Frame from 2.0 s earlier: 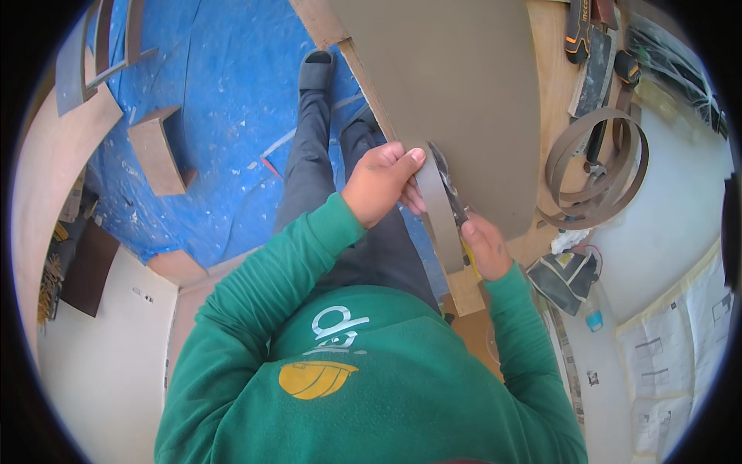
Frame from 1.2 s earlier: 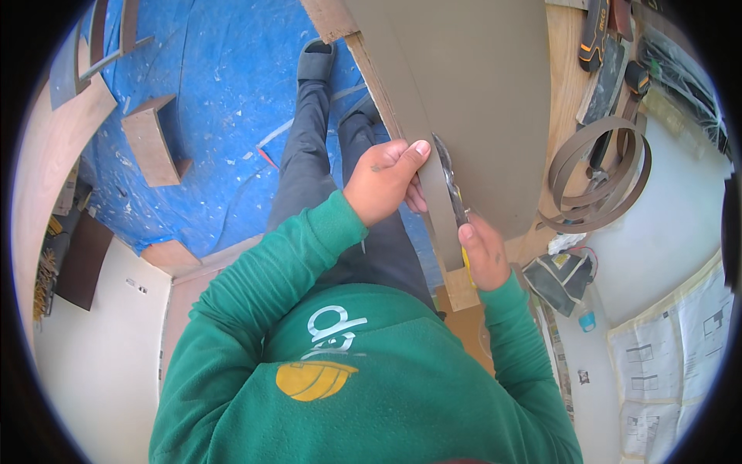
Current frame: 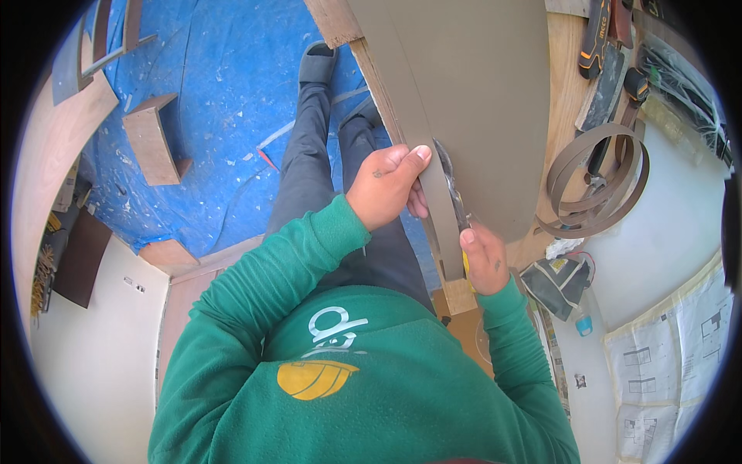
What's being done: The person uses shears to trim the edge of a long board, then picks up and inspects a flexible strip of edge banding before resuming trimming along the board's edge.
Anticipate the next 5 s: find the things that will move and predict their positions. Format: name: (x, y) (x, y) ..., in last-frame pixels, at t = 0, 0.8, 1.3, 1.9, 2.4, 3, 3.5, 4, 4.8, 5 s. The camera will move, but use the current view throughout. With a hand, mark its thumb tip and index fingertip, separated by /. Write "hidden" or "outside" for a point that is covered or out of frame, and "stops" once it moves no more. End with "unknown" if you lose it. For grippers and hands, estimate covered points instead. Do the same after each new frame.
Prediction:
yellow-handled metal shears: (460, 213) (459, 210) (459, 210) (456, 206) (456, 204) (455, 203) (455, 198) (455, 199) (454, 194) (454, 191)
gray-brown laminate edge strip: (442, 212) (438, 203) (437, 205) (436, 202) (435, 200) (434, 200) (434, 197) (432, 192) (431, 187) (431, 186)
left hand: (424, 146)/(430, 178) (415, 129)/(418, 159) (414, 130)/(418, 157) (411, 133)/(419, 159) (413, 135)/(418, 164) (413, 138)/(420, 163) (412, 139)/(417, 169) (398, 106)/(398, 141) stops
right hand: (465, 229)/(463, 245) (463, 229)/(450, 225) (463, 228)/(464, 245) (461, 224)/(458, 239) (461, 223)/(458, 238) (463, 222)/(458, 237) (461, 216)/(456, 233) (462, 217)/(456, 231) (461, 212)/(458, 231) (461, 208)/(457, 225)

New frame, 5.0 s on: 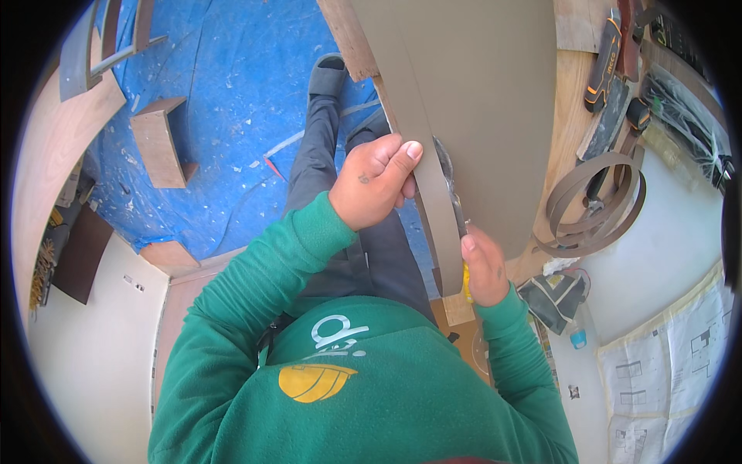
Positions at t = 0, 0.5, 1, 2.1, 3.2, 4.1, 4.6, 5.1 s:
yellow-handled metal shears: (460, 218) (461, 215) (459, 212) (459, 209) (457, 199) (456, 195) stops
gray-brown laminate edge strip: (441, 216) (442, 213) (441, 211) (438, 207) (437, 199) (436, 196) stops
left hand: (416, 142)/(415, 173) (418, 145)/(423, 174) (415, 146)/(420, 174) (407, 113)/(415, 142) (410, 118)/(405, 154) (409, 122)/(407, 155) (410, 126)/(408, 159) (409, 128)/(416, 160)
right hand: (466, 236)/(462, 249) (469, 232)/(462, 246) (468, 231)/(461, 247) (468, 229)/(463, 244) (465, 216)/(459, 236) (464, 212)/(460, 234) (466, 209)/(456, 226) (466, 207)/(452, 223)

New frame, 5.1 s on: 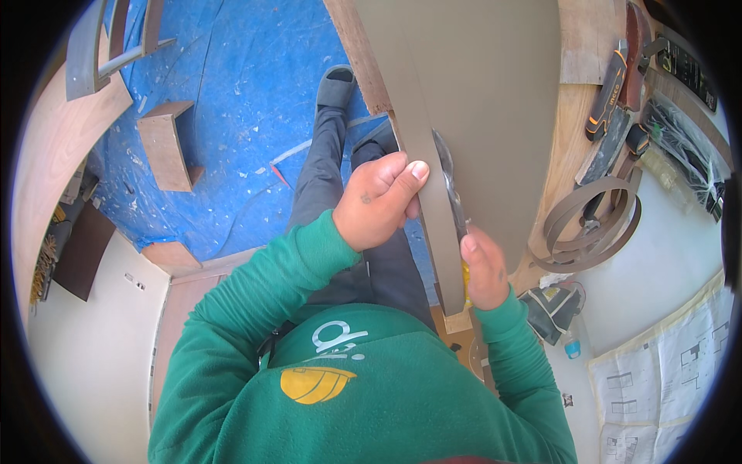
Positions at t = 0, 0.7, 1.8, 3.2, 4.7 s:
yellow-handled metal shears: (459, 216) (461, 216) (456, 207) (453, 200) (457, 208)
left hand: (421, 162)/(425, 189) (410, 120)/(409, 149) (408, 125)/(405, 156) (408, 130)/(412, 162) (410, 124)/(414, 149)

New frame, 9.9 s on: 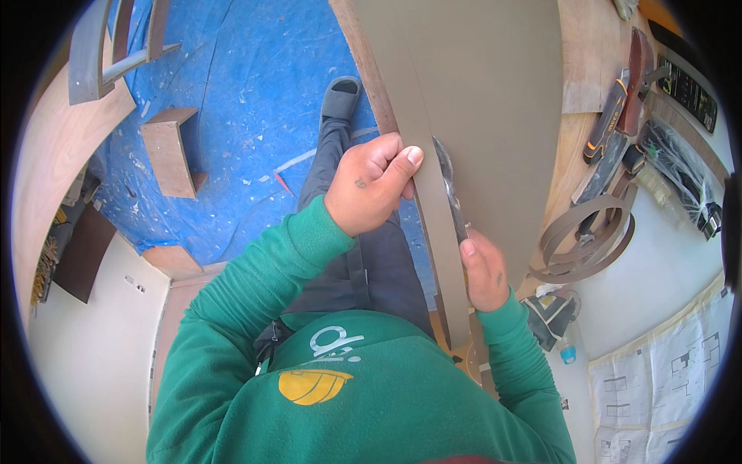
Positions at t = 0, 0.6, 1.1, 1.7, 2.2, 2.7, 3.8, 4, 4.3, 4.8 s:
yellow-handled metal shears: (459, 219) (457, 218) (457, 216) (458, 213) (458, 209) (457, 204) (456, 199) stops
gray-brown laminate edge strip: (445, 241) (444, 240) (443, 239) (444, 237) (446, 235) (446, 233) (442, 229) stops
left hand: (417, 148)/(420, 169) (416, 151)/(419, 172) (417, 153)/(420, 173) (417, 154)/(421, 175) (418, 156)/(421, 179) (420, 159)/(425, 180) (419, 162)/(425, 184) (419, 164)/(428, 182) stops
right hand: (465, 240)/(458, 252) (464, 238)/(459, 253) (464, 237)/(455, 249) (464, 234)/(455, 246) (464, 230)/(455, 243) (463, 225)/(452, 236) (464, 220)/(446, 227) stops

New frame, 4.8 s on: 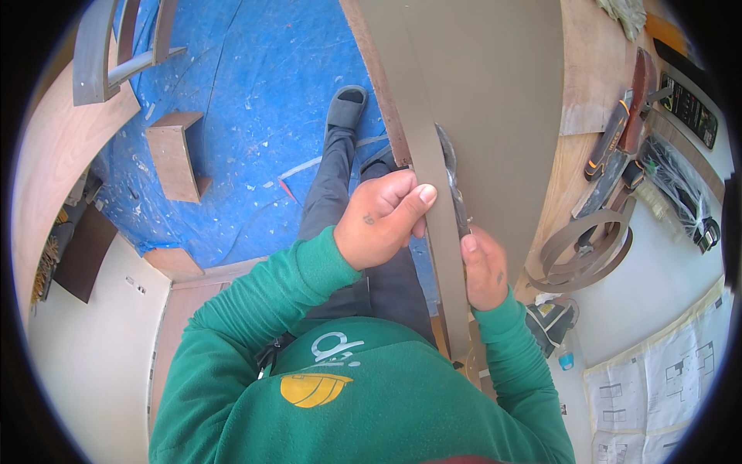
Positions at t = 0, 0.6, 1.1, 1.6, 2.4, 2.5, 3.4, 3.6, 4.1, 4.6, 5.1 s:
yellow-handled metal shears: (461, 212) (467, 239) (469, 242) (467, 242) (466, 239) (466, 238) (465, 237) (466, 236) (465, 233) stops
gray-brown laminate edge strip: (449, 245) (463, 270) (461, 269) (458, 268) (457, 267) stops
left hand: (429, 187)/(440, 199) (429, 168)/(421, 188) (429, 170)/(419, 193) (428, 170)/(422, 190) (427, 172)/(425, 191) (427, 172)/(425, 191) (428, 177)/(422, 196) (428, 178)/(421, 197) (429, 179)/(422, 198) stops
right hand: (468, 234)/(449, 242) (474, 265)/(455, 276) (473, 260)/(464, 268) (473, 261)/(470, 275) (470, 258)/(467, 271) (470, 258)/(466, 270) (470, 256)/(465, 269) (471, 255)/(464, 266) (470, 253)/(463, 263) (469, 251)/(461, 259) (471, 247)/(462, 257)

